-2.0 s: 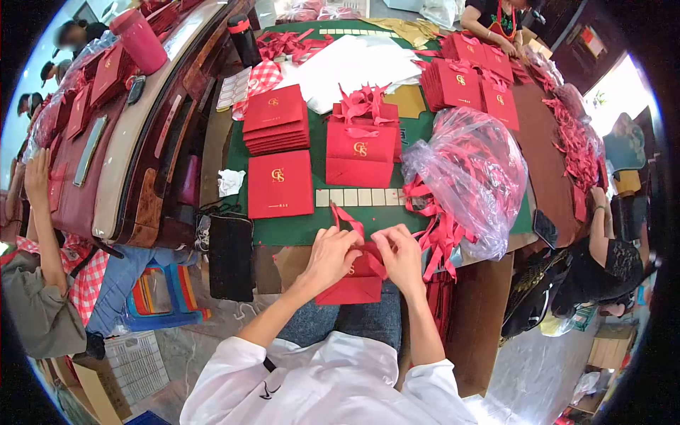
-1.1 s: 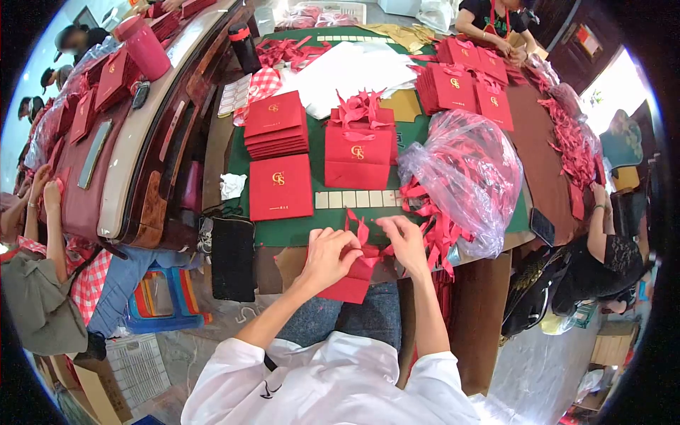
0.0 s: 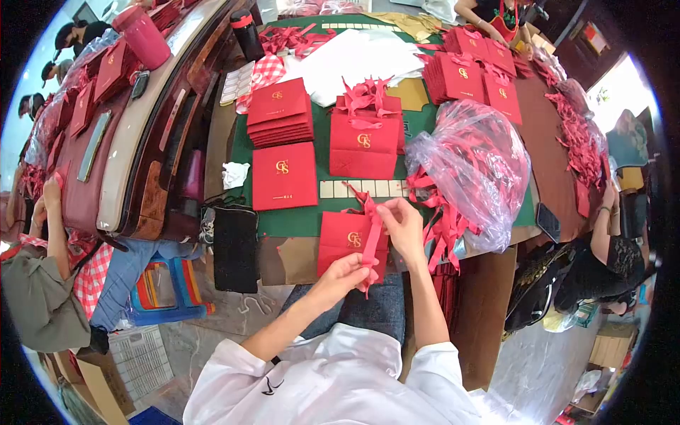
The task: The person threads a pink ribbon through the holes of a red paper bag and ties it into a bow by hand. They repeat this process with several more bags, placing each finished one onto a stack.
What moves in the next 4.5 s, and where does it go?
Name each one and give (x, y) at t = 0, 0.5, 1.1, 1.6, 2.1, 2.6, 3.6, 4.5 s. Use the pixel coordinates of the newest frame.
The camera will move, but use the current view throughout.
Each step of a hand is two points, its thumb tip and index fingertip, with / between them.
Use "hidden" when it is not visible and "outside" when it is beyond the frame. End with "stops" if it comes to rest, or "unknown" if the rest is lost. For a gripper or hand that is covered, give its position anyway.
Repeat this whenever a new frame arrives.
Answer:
red paper bag with gold logo: (352, 248) (352, 248) (346, 247) (355, 258) (364, 262) (364, 263) (359, 271) (357, 267)
pink ribbon: (372, 240) (374, 230) (379, 221) (386, 231) (390, 234) (363, 229) (368, 239) (370, 240)
left hand: (369, 272)/(376, 262) (353, 250)/(365, 240) (334, 228)/(334, 211) (343, 235)/(344, 225) (347, 241)/(350, 236) (354, 243)/(346, 235) (348, 236)/(344, 229) (364, 230)/(359, 227)
right hand: (378, 208)/(383, 209) (364, 271)/(361, 261) (359, 237)/(361, 233) (356, 237)/(361, 235) (354, 241)/(361, 239) (365, 235)/(365, 230) (380, 207)/(380, 209) (370, 223)/(369, 222)

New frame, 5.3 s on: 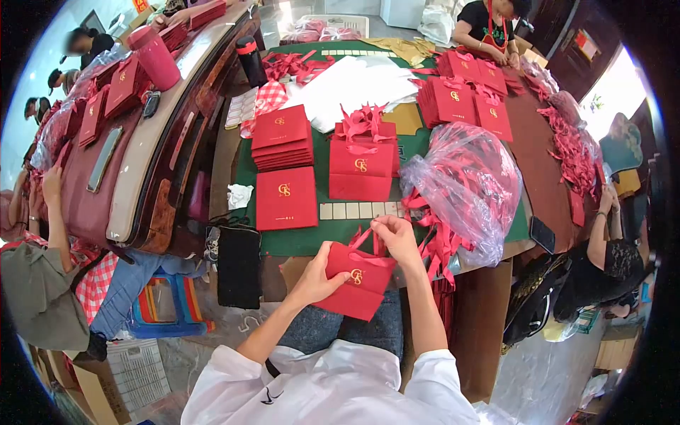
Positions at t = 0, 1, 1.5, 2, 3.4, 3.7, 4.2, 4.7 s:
red paper bag with gold logo: (355, 282) (347, 283) (351, 286) (351, 287) (365, 173) (360, 176) stops
red paper bag with gold logo: (286, 198) (286, 198) (286, 198) (286, 198) (286, 198) (286, 198) (288, 202) (340, 267)
pink ribbon: (370, 253) (361, 253) (365, 255) (361, 248) (366, 153) stops
left hand: (348, 276)/(339, 244) (339, 273)/(326, 244) (342, 274)/(334, 249) (343, 276)/(335, 253) (351, 164)/(339, 144) (334, 172)/(314, 143) (293, 235)/(298, 206) (346, 301)/(356, 275)
right hand: (374, 223)/(372, 225) (368, 238)/(370, 241) (361, 236)/(362, 242) (373, 214)/(376, 223) (393, 239)/(396, 230) (391, 242)/(393, 235) (411, 226)/(413, 213) (391, 249)/(393, 245)

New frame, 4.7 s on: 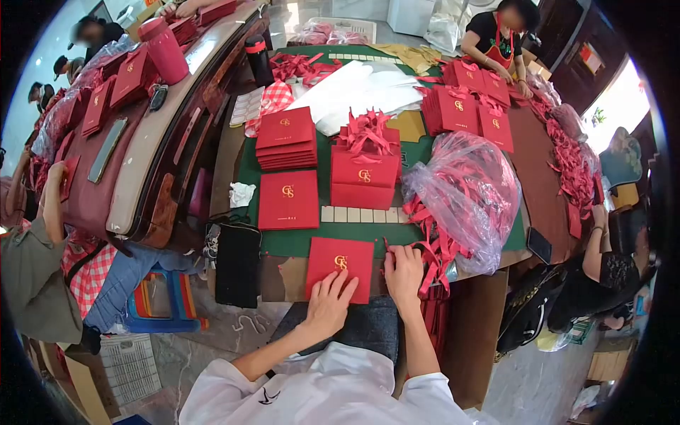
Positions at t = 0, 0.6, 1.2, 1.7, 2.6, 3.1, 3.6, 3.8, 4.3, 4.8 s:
red paper bag with gold logo: (340, 270) (345, 272) (346, 274) (349, 278) (347, 286) (361, 260) stops
short stack of flat red bags: (288, 200) (288, 200) (288, 200) (288, 200) (288, 200) (288, 200) (286, 199) (290, 203) (291, 218) (291, 218)
pink ribbon: (387, 245) (414, 247) (367, 250) (363, 257) (372, 270) (390, 254) (384, 242) stops
left hand: (344, 304)/(356, 278) (350, 260)/(351, 237) (355, 260)/(360, 251) (352, 262)/(358, 254) (363, 279)/(363, 272) (371, 232)/(370, 226) (269, 188)/(256, 175) (277, 196)/(260, 179) (257, 148)/(244, 148) (273, 141)/(263, 143)
right hand: (391, 254)/(393, 250) (381, 246)/(384, 245) (366, 255)/(370, 255) (363, 259)/(372, 256) (373, 242)/(372, 246) (408, 229)/(406, 225) (307, 219)/(318, 199) (306, 220)/(321, 200) (299, 200)/(314, 177) (290, 151)/(313, 138)

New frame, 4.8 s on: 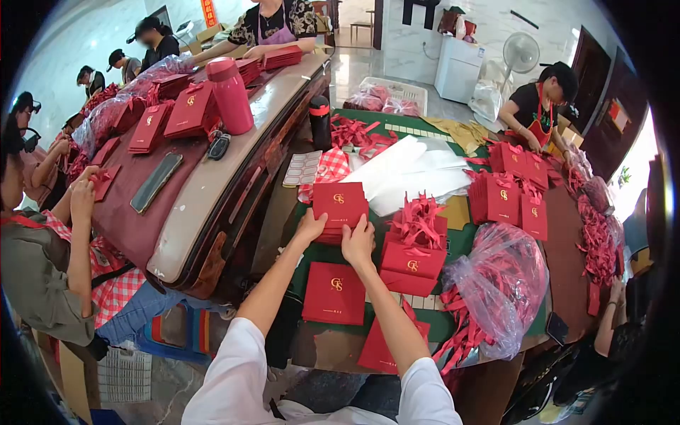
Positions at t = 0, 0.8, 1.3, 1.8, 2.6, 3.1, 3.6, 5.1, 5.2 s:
red paper bag with gold logo: (394, 344) (394, 344) (398, 347) (395, 346) (395, 346) (392, 347) (399, 355) (388, 367) (388, 367)
tall stack of folded red bags: (340, 211) (335, 226) (339, 232) stops
pink ribbon: (415, 322) (415, 322) (419, 329) (414, 347) (418, 331) (420, 327) (417, 331) (398, 353) (398, 354)
left hand: (327, 213)/(315, 210) (314, 225)/(302, 218) (379, 347)/(383, 334) (411, 368)/(414, 353) (381, 342)/(386, 332) (383, 327)/(389, 316) (387, 330)/(388, 327) (389, 351)/(392, 349) (388, 350)/(390, 347)
right hand: (343, 227)/(366, 217) (353, 278)/(355, 267) (425, 347)/(434, 346) (414, 333)/(423, 337) (389, 348)/(394, 341) (399, 329)/(403, 328) (394, 338)/(400, 338) (399, 345)/(398, 345) (397, 343)/(393, 343)

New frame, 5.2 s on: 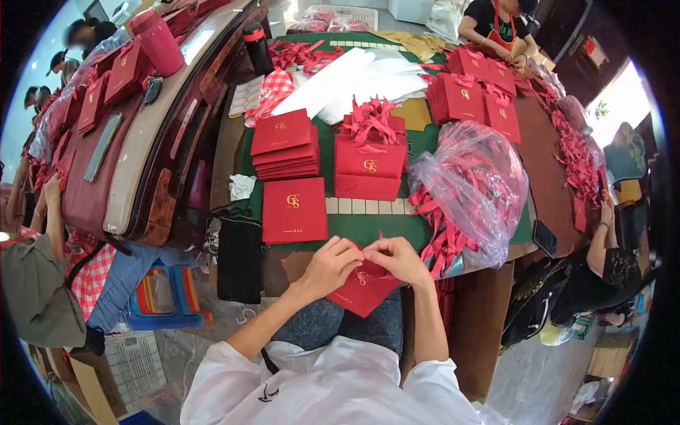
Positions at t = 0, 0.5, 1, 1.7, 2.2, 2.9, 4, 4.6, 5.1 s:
red paper bag with gold logo: (361, 283) (363, 287) (363, 283) (362, 283) (361, 278) (355, 285) (367, 267) (371, 266) (364, 270)
pink ribbon: (373, 268) (377, 261) (369, 250) (374, 251) (378, 250) (380, 235) (363, 221) (369, 219) (369, 219)
pink ribbon: hidden hidden hidden hidden hidden hidden hidden (429, 253) (409, 234)
left hand: (358, 262)/(359, 259) (360, 264)/(358, 259) (359, 232)/(357, 225) (367, 234)/(362, 233) (366, 235)/(365, 232) (355, 283)/(352, 242) (369, 286)/(378, 252) (369, 262)/(374, 237) (363, 262)/(367, 239)
right hand: (368, 254)/(364, 255) (370, 229)/(371, 232) (367, 234)/(375, 230) (378, 233)/(378, 228) (379, 228)/(376, 228) (388, 209)/(388, 211) (393, 236)/(389, 228) (414, 285)/(417, 278) (377, 264)/(380, 257)

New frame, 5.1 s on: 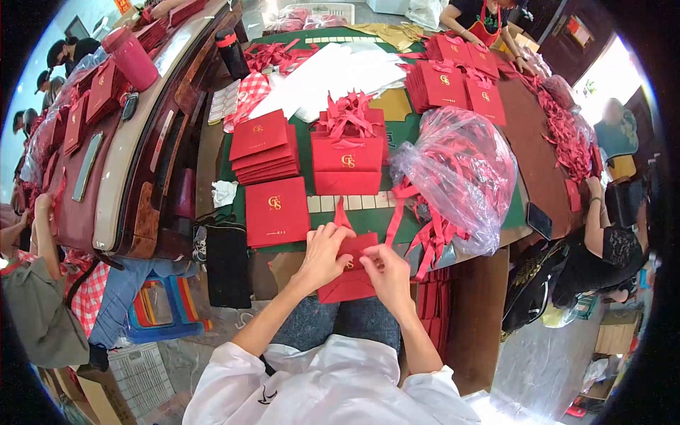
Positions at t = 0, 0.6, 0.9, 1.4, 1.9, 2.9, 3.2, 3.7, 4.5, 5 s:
red paper bag with gold logo: (348, 268) (345, 270) (345, 275) (337, 275) (339, 279) (341, 267) (341, 267) (341, 267) (345, 272) (349, 277)
pink ribbon: (341, 215) (341, 215) (341, 215) (340, 226) (346, 233) (341, 224) stops
pink ribbon: (393, 227) (395, 227) (395, 225) (367, 267) (367, 265) (364, 257) (364, 266) (370, 248) stops
left hand: (349, 259)/(350, 236) (349, 256)/(355, 243) (349, 256)/(352, 245) (350, 262)/(357, 258) (360, 272)/(355, 268) (369, 279)/(364, 257) (348, 291)/(349, 292) (333, 267)/(332, 265) (326, 253)/(326, 243) (330, 257)/(331, 253)
right hand: (362, 260)/(365, 253) (361, 250)/(368, 247) (363, 248)/(366, 243) (365, 252)/(366, 253) (364, 231)/(365, 235) (357, 243)/(359, 249) (377, 229)/(380, 231) (333, 280)/(333, 261) (339, 253)/(345, 252) (338, 257)/(345, 259)

